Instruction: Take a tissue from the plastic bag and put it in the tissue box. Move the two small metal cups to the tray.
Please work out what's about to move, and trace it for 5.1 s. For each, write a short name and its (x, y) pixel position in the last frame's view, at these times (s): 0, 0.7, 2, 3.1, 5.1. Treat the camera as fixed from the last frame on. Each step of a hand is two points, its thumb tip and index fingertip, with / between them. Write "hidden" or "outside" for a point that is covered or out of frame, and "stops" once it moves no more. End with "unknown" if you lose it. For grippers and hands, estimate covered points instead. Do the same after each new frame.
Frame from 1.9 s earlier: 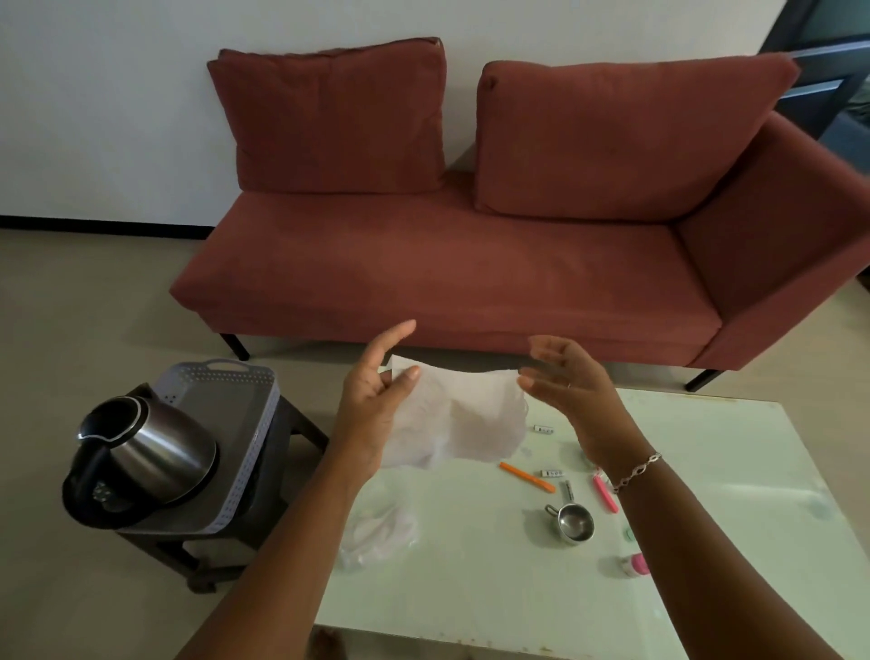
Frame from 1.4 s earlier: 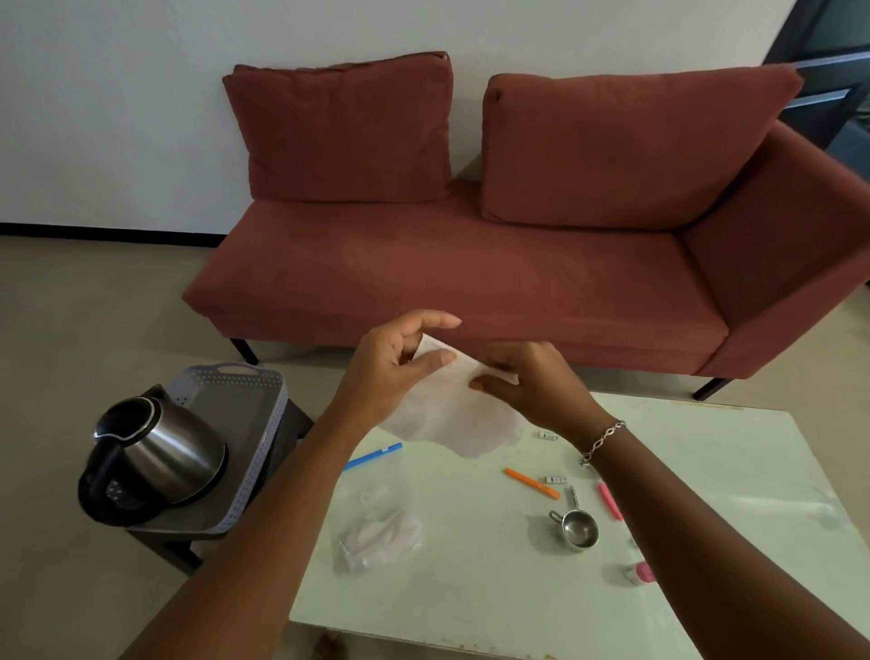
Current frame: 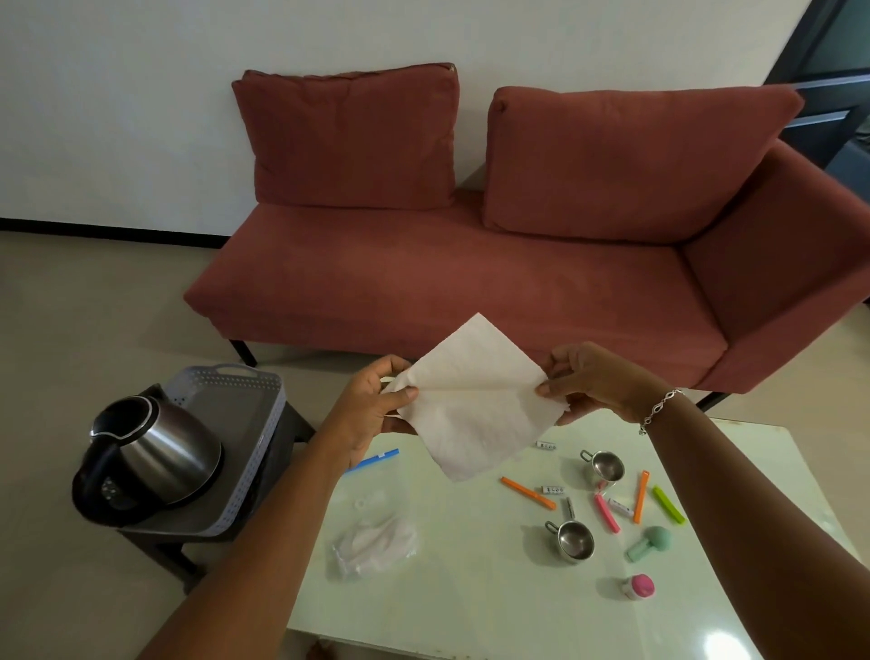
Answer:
white tissue: (474, 396) (482, 395) (420, 379) (422, 422) (441, 426)
left hand: (416, 393)/(420, 383) (445, 386)/(437, 368) (394, 420)/(388, 392) (412, 452)/(409, 417) unknown
right hand: (541, 399)/(534, 389) (524, 355)/(521, 357) (447, 369)/(438, 367) (442, 420)/(438, 410) unknown

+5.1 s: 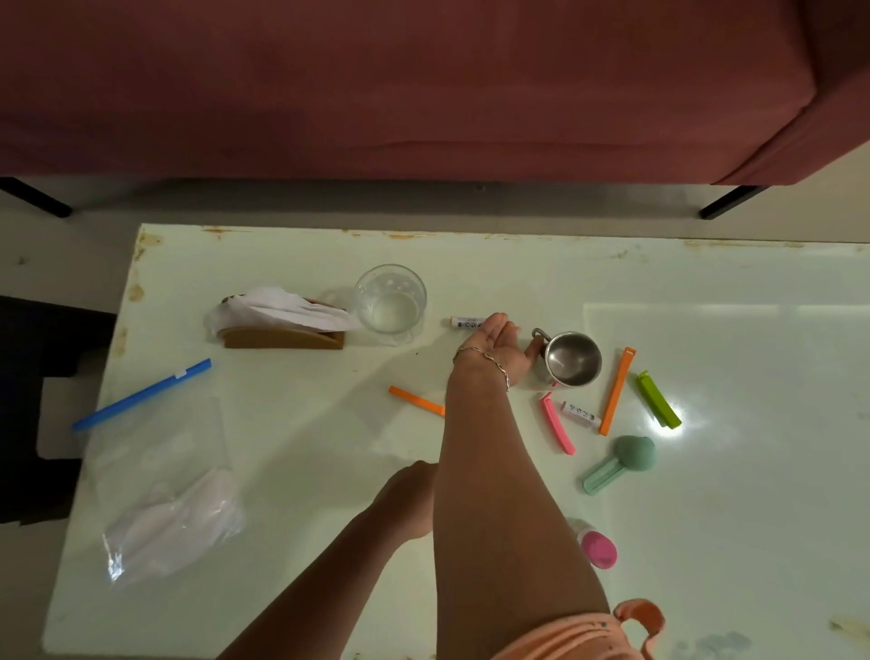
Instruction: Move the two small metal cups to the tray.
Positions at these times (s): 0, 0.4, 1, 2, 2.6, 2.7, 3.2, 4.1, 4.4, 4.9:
small steel cup: hidden hidden (357, 470) outside outside outside outside outside outside outside
small steel cup: (571, 359) (565, 365) (553, 378) outside outside outside outside outside outside outside

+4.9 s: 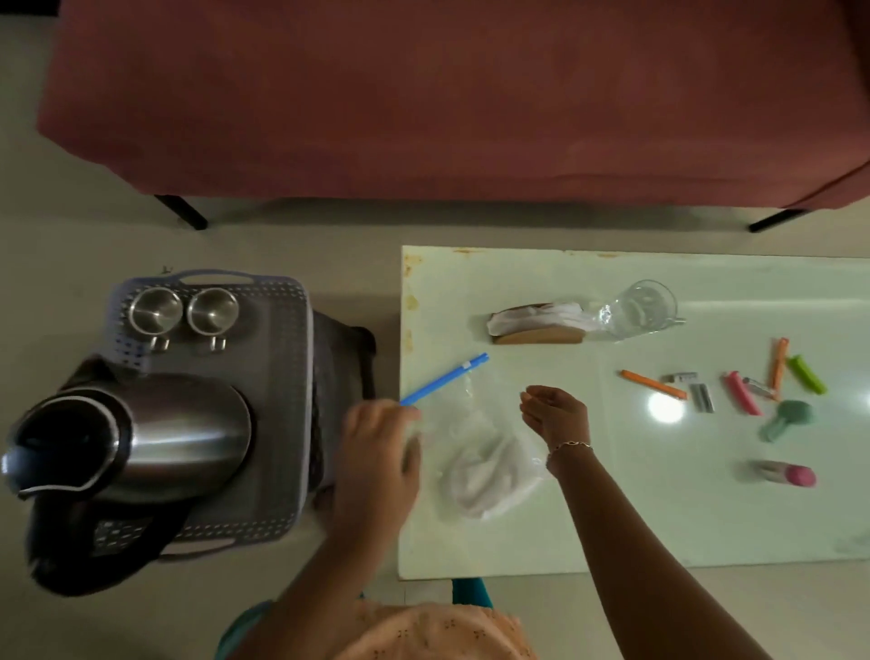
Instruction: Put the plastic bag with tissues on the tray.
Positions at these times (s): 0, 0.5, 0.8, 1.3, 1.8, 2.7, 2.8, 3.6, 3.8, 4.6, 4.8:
clear zip bag with tissues: (476, 442) (473, 442) (485, 424) (553, 367) (604, 301) (647, 269) (673, 248) (616, 126) (573, 149) (243, 216) (179, 248)
left hand: (420, 431)/(419, 414) (483, 498)/(472, 472) (474, 481)/(462, 454) (539, 292)/(534, 256) (668, 226)/(676, 232) (666, 166)/(653, 179) (650, 136)/(635, 145) (592, 83)/(655, 53) (523, 88)/(572, 81) outside/(14, 220) outside
right hand: (519, 400)/(523, 395) (513, 473)/(524, 463) (536, 462)/(556, 455) (628, 413)/(686, 415) (773, 306)/(794, 207) outside outside outside outside (326, 235)/(325, 247) (224, 269)/(224, 271)

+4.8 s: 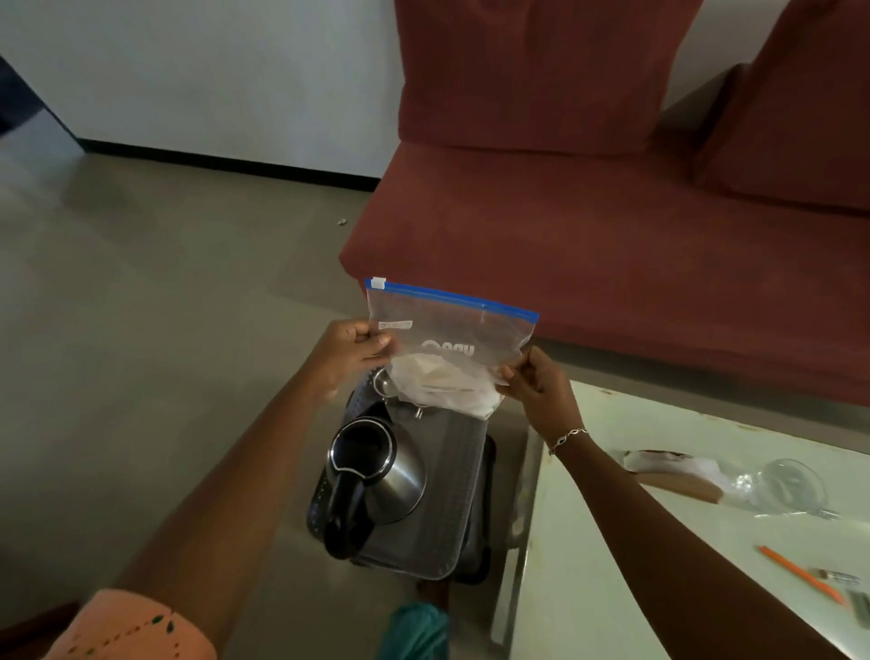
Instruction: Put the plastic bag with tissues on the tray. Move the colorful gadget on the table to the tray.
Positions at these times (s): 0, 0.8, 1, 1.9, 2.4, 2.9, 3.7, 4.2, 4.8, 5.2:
clear zip bag with tissues: (446, 350) (390, 388) (389, 394) (378, 396) (376, 386) stops
left hand: (385, 340)/(394, 334) (340, 383)/(348, 381) (343, 387)/(350, 387) (316, 387)/(318, 353) (462, 373)/(419, 341) (797, 506)/(701, 435) outside outside (825, 591)/(834, 575) (775, 594)/(802, 592)
right hand: (504, 371)/(504, 373) (421, 406)/(425, 407) (418, 409)/(424, 414) (440, 410)/(448, 380) (507, 423)/(530, 375) (764, 535)/(802, 481) outside outside outside outside

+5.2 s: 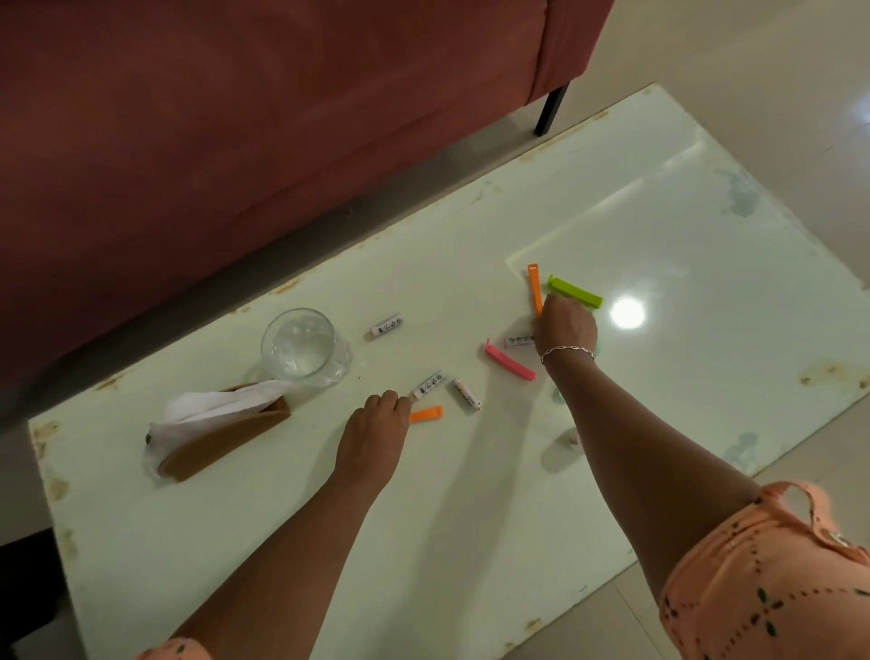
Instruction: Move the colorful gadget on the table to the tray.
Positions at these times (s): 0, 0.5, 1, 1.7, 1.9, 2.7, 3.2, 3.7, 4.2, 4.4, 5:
orange bag clip: (421, 416) (375, 444) (71, 604) outside outside outside outside outside outside outside outside
orange bag clip: (536, 293) (505, 292) (185, 477) outside outside outside outside outside outside outside outside
left hand: (383, 463)/(396, 440) (338, 477)/(338, 471) outside outside outside outside outside outside outside outside outside
right hand: (550, 320)/(550, 315) (531, 325)/(531, 320) (248, 479)/(236, 491) outside outside outside outside outside outside outside outside

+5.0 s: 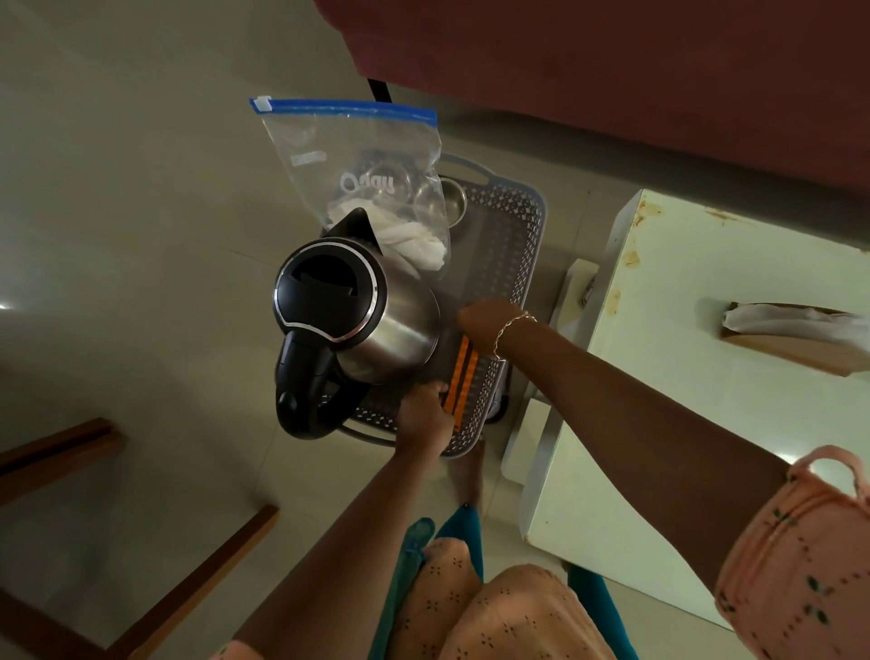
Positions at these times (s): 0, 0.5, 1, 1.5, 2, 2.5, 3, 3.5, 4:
orange bag clip: (457, 374) (533, 381) (533, 381) (533, 381) (533, 381) (533, 381) (533, 381) (533, 381) hidden
mint green scoop: outside outside outside outside outside outside outside (623, 312) (467, 283)
small bottle with pink cap: outside outside outside outside outside outside outside (582, 360) (472, 346)
left hand: (444, 400)/(446, 385) (559, 402)/(544, 344) outside outside outside outside outside (580, 365)/(572, 344) (474, 362)/(471, 334)
right hand: (483, 331)/(474, 327) (569, 362)/(561, 311) outside outside outside outside outside (633, 327)/(636, 302) (480, 240)/(467, 234)

